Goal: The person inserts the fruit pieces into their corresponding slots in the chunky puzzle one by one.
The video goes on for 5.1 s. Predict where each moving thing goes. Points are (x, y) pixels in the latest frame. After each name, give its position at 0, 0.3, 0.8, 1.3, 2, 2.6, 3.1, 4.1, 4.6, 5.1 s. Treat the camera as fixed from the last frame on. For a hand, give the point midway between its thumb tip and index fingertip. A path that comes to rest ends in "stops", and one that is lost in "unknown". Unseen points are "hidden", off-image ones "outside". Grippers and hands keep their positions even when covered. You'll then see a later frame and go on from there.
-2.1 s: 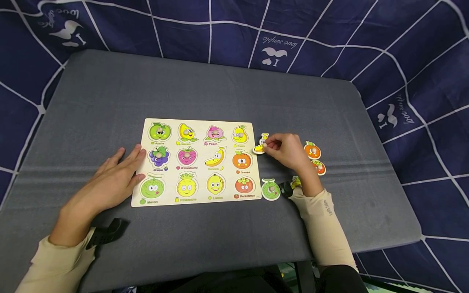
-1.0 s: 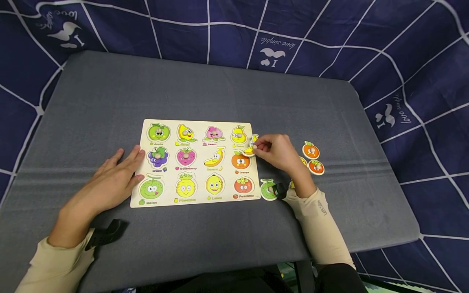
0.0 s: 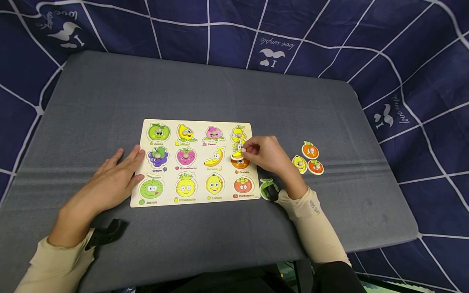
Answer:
yellow banana puzzle piece: (239, 153) (236, 155) (231, 158) (228, 159) (221, 160) (216, 160) stops
right hand: (241, 153) (237, 155) (231, 157) (227, 159) (221, 160) (217, 160) (215, 161) (214, 162) (215, 160) (224, 157)

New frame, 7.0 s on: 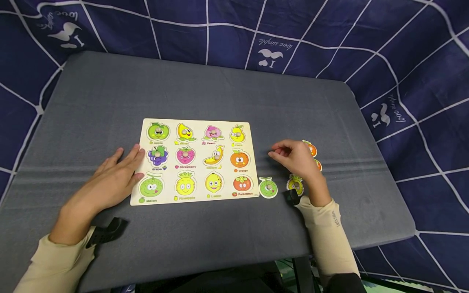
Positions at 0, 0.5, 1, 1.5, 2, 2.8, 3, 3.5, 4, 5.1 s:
right hand: (270, 153) (281, 150) (288, 150) (295, 149) (300, 148) (307, 149) stops

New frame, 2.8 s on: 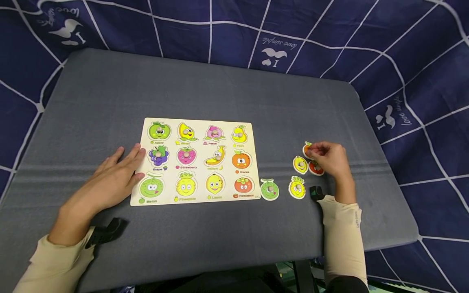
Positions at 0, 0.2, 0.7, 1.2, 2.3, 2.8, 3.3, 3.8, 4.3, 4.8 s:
orange fruit puzzle piece: (310, 151) (310, 151) (310, 150) (311, 151) (308, 149) (306, 150) (303, 152) (302, 153) (297, 153) (291, 154)
right hand: (309, 151) (310, 151) (313, 151) (313, 151) (313, 150) (309, 150) (307, 152) (305, 153) (300, 153) (293, 153)

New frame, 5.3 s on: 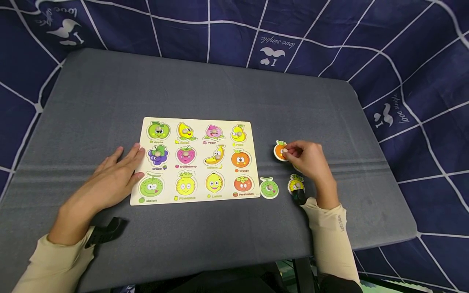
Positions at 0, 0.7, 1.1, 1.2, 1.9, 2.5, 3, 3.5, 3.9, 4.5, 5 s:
orange fruit puzzle piece: (282, 151) (269, 153) (264, 153) (260, 154) (250, 157) (243, 159) stops
right hand: (284, 152) (270, 153) (263, 154) (261, 154) (249, 157) (241, 159) (238, 160) (238, 160) (241, 160) (248, 166) (251, 170)

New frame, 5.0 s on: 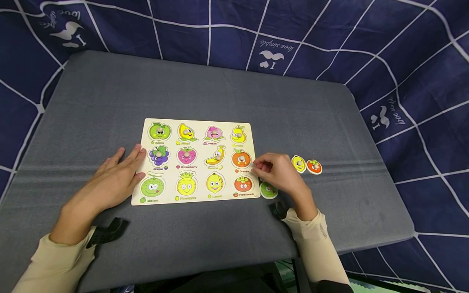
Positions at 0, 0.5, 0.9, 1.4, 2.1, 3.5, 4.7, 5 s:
green melon puzzle piece: (269, 190) (269, 190) (269, 190) (269, 190) (268, 189) (269, 188) (257, 184) (253, 183)
right hand: (251, 171) (255, 175) (257, 178) (260, 182) (264, 187) (269, 191) (257, 186) (253, 185)

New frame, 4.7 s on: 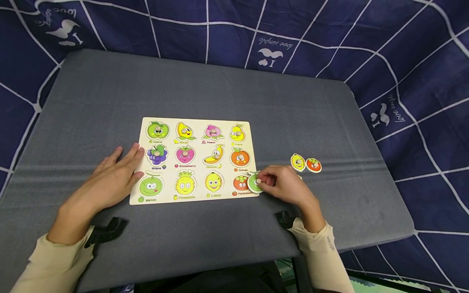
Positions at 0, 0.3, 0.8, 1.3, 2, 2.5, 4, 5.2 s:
green melon puzzle piece: (256, 183) (252, 182) (242, 182) (232, 182) (215, 182) (207, 182) (186, 182) (166, 187)
right hand: (256, 185) (252, 184) (242, 182) (231, 183) (216, 184) (206, 184) (185, 183) (164, 187)

